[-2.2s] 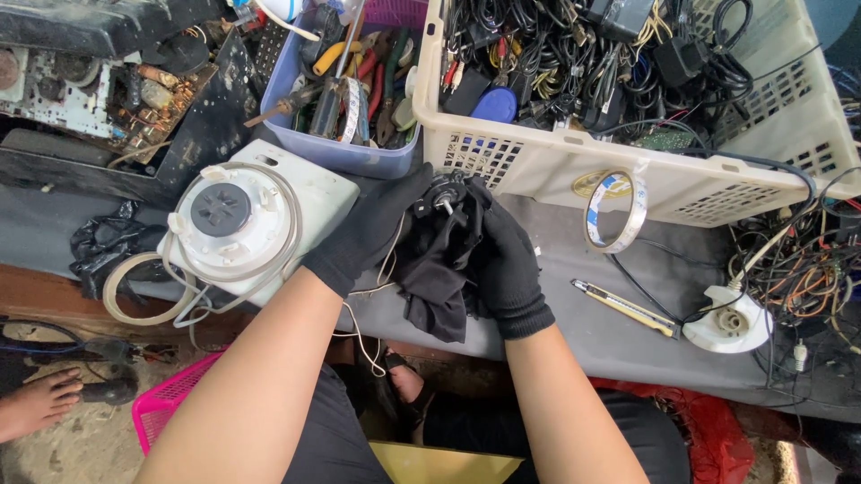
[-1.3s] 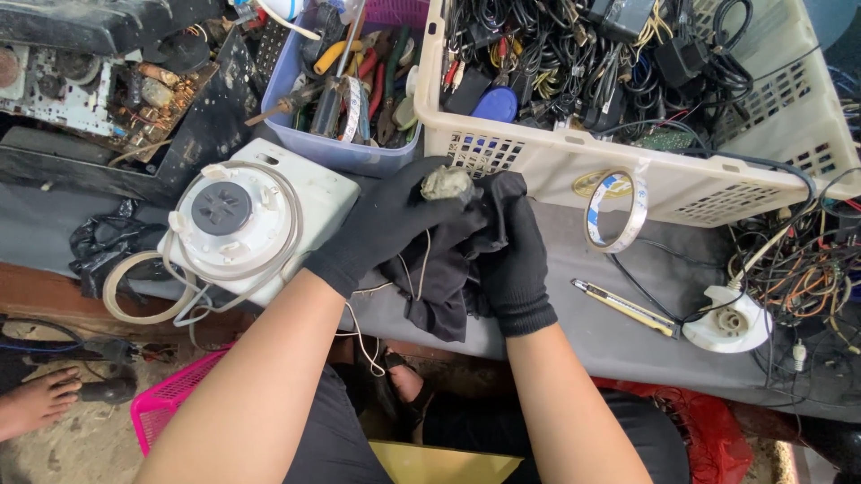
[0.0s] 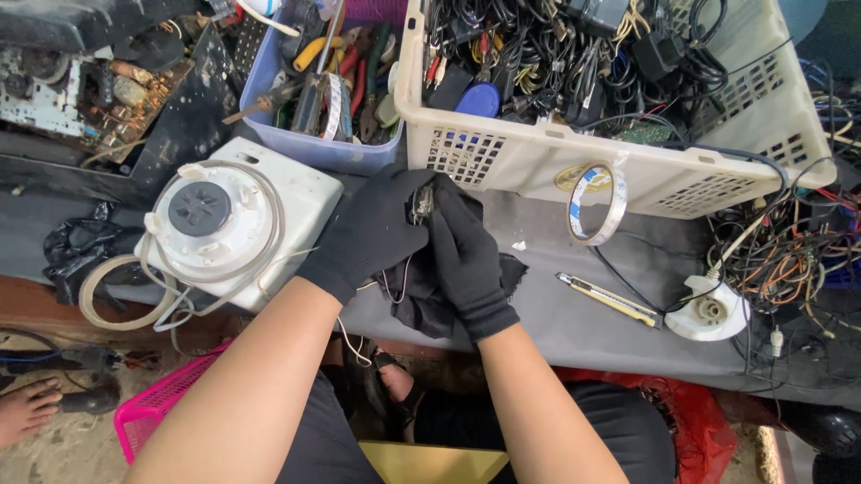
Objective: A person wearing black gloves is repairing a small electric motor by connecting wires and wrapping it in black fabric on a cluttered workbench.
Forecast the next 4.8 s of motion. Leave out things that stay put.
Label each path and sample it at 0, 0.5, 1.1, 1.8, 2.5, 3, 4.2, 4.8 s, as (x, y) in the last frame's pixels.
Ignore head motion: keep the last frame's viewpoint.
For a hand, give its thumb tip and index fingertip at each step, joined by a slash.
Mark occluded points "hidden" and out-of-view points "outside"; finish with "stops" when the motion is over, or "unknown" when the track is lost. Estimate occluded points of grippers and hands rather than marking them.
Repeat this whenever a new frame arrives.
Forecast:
small round electric motor with white wires: (421, 204) (429, 209) (441, 215) (443, 205) (443, 197) (443, 194) (443, 202) (443, 202)
left hand: (424, 231)/(436, 170) (417, 218)/(431, 170) (462, 234)/(462, 177) (446, 233)/(443, 176) (456, 226)/(447, 166) stops
right hand: (435, 219)/(438, 188) (424, 223)/(421, 194) (461, 206)/(463, 181) (471, 204)/(468, 201) (467, 202)/(463, 193) (460, 208)/(459, 221) (483, 210)/(467, 183) (479, 210)/(475, 190)

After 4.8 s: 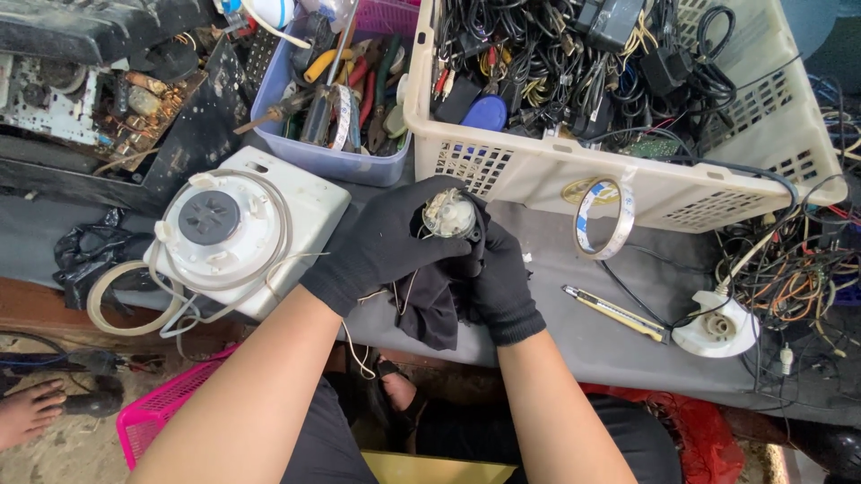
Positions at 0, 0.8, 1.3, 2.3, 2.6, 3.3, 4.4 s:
right hand: (486, 222)/(482, 202) (473, 226)/(478, 214) (461, 224)/(469, 220) (452, 230)/(462, 234) (448, 237)/(459, 250) (447, 240)/(450, 218) (446, 241)/(453, 216)

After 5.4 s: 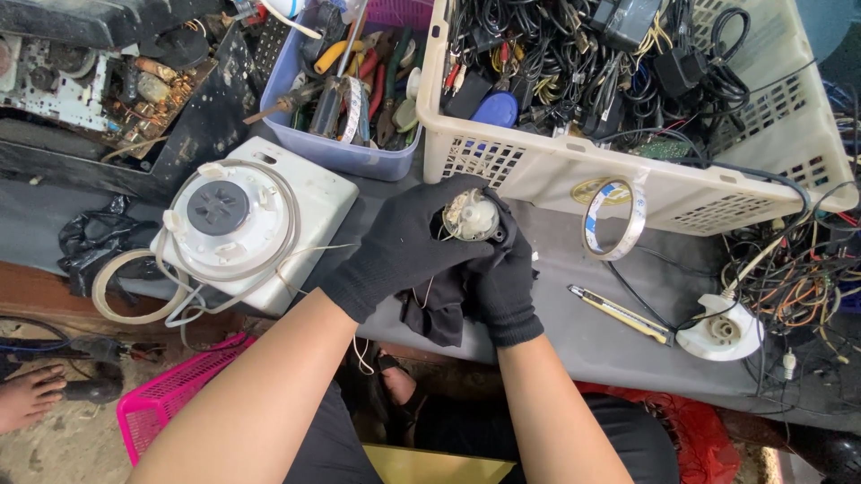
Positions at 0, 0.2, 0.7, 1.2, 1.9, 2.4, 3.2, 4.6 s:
small round electric motor with white wires: (471, 216) (471, 215) (470, 223) (472, 227) (474, 227) (474, 215) (465, 185) (442, 197)
black cloth: (441, 296) (442, 295) (442, 296) (443, 297) (449, 294) (452, 289) (451, 261) (442, 276)
left hand: (491, 248)/(483, 178) (491, 246)/(482, 178) (492, 251)/(490, 185) (491, 254)/(495, 191) (493, 260)/(495, 193) (498, 247)/(485, 179) (478, 184)/(479, 176) (417, 144)/(444, 169)
right hand: (453, 247)/(485, 203) (453, 256)/(488, 207) (457, 268)/(502, 209) (452, 262)/(483, 214) (466, 225)/(506, 199) (480, 218)/(495, 196) (497, 219)/(492, 209) (487, 208)/(486, 211)

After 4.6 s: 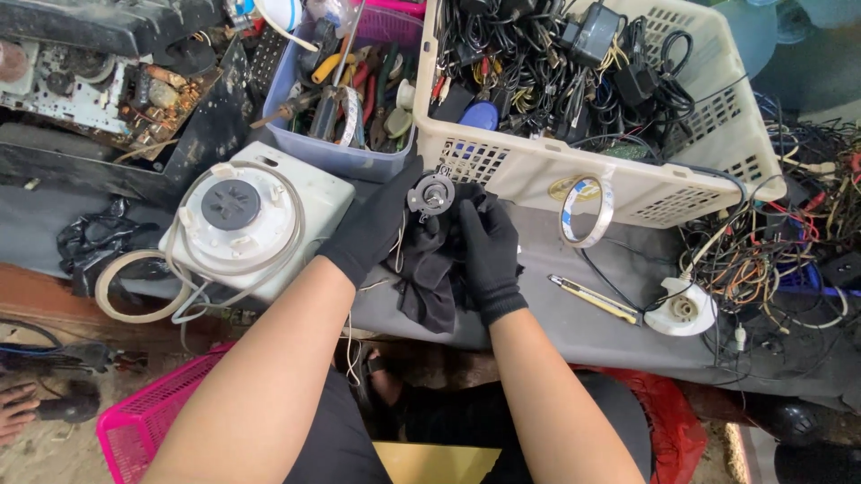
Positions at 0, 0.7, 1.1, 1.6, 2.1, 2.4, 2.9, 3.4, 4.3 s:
small round electric motor with white wires: (432, 195) (450, 195) (455, 202) (432, 198) (427, 194) (445, 195) (480, 214) (427, 192) (422, 193)
black cloth: (433, 269) (443, 266) (452, 267) (444, 255) (448, 249) (465, 252) (478, 264) (464, 243) (449, 254)
left hand: (409, 147)/(433, 170) (452, 159)/(460, 156) (445, 184)/(454, 164) (401, 172)/(418, 168) (410, 168)/(431, 156) (432, 179)/(452, 169) (480, 170)/(482, 214) (405, 181)/(429, 172) (401, 174)/(429, 177)
right hand: (473, 205)/(472, 208) (498, 186)/(475, 190) (495, 183)/(485, 205) (466, 169)/(456, 191) (506, 162)/(484, 157) (472, 211)/(480, 161) (509, 187)/(499, 180) (510, 170)/(497, 169) (441, 180)/(440, 160)

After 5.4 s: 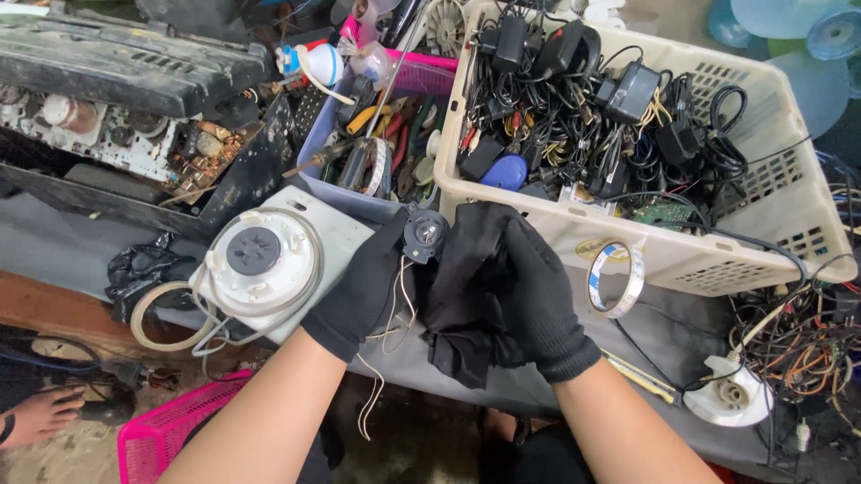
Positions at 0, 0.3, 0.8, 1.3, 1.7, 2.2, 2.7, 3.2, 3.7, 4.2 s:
small round electric motor with white wires: (425, 234) (426, 237) (432, 237) (428, 263) (437, 257) (439, 254) (441, 258) (431, 240) (432, 261) (439, 242)
black cloth: (465, 289) (461, 294) (462, 295) (457, 317) (467, 324) (466, 322) (470, 314) (467, 304) (458, 320) (461, 320)
left hand: (408, 203)/(448, 212) (408, 207)/(444, 218) (405, 198)/(437, 212) (455, 257)/(461, 237) (479, 264)/(458, 219) (460, 286)/(437, 220) (456, 290)/(449, 225) (464, 269)/(439, 208) (449, 284)/(432, 211) (447, 273)/(435, 207)
right hand: (493, 237)/(500, 210) (504, 222)/(467, 225) (481, 236)/(467, 234) (436, 249)/(431, 227) (452, 237)/(457, 218) (458, 228)/(459, 222) (487, 242)/(487, 214) (480, 225)/(475, 208) (437, 256)/(450, 254) (458, 237)/(463, 226)

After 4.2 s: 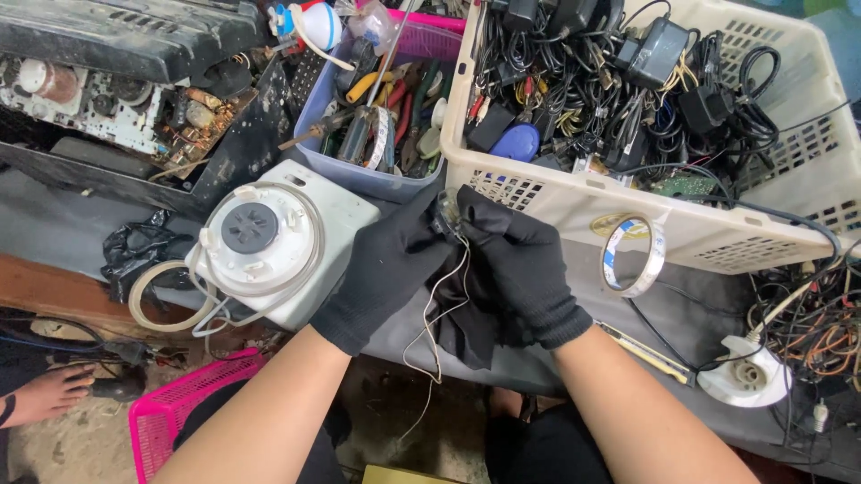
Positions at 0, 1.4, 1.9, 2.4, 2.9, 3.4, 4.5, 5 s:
small round electric motor with white wires: (445, 216) (446, 226) (450, 217) (446, 220) (432, 208) (419, 215) (404, 204) (357, 179)
black cloth: (468, 298) (468, 314) (459, 291) (457, 293) (457, 287) (450, 289) stops
left hand: (453, 249)/(441, 179) (465, 243)/(444, 184) (464, 235)/(444, 185) (468, 242)/(449, 184) (454, 220)/(439, 176) (458, 234)/(439, 189) (445, 207)/(417, 164) (391, 172)/(351, 127)
right hand: (465, 211)/(471, 199) (433, 261)/(448, 210) (483, 222)/(486, 221) (475, 207)/(472, 210) (448, 216)/(450, 220) (445, 224)/(438, 236) (435, 219)/(437, 253) (446, 231)/(447, 263)

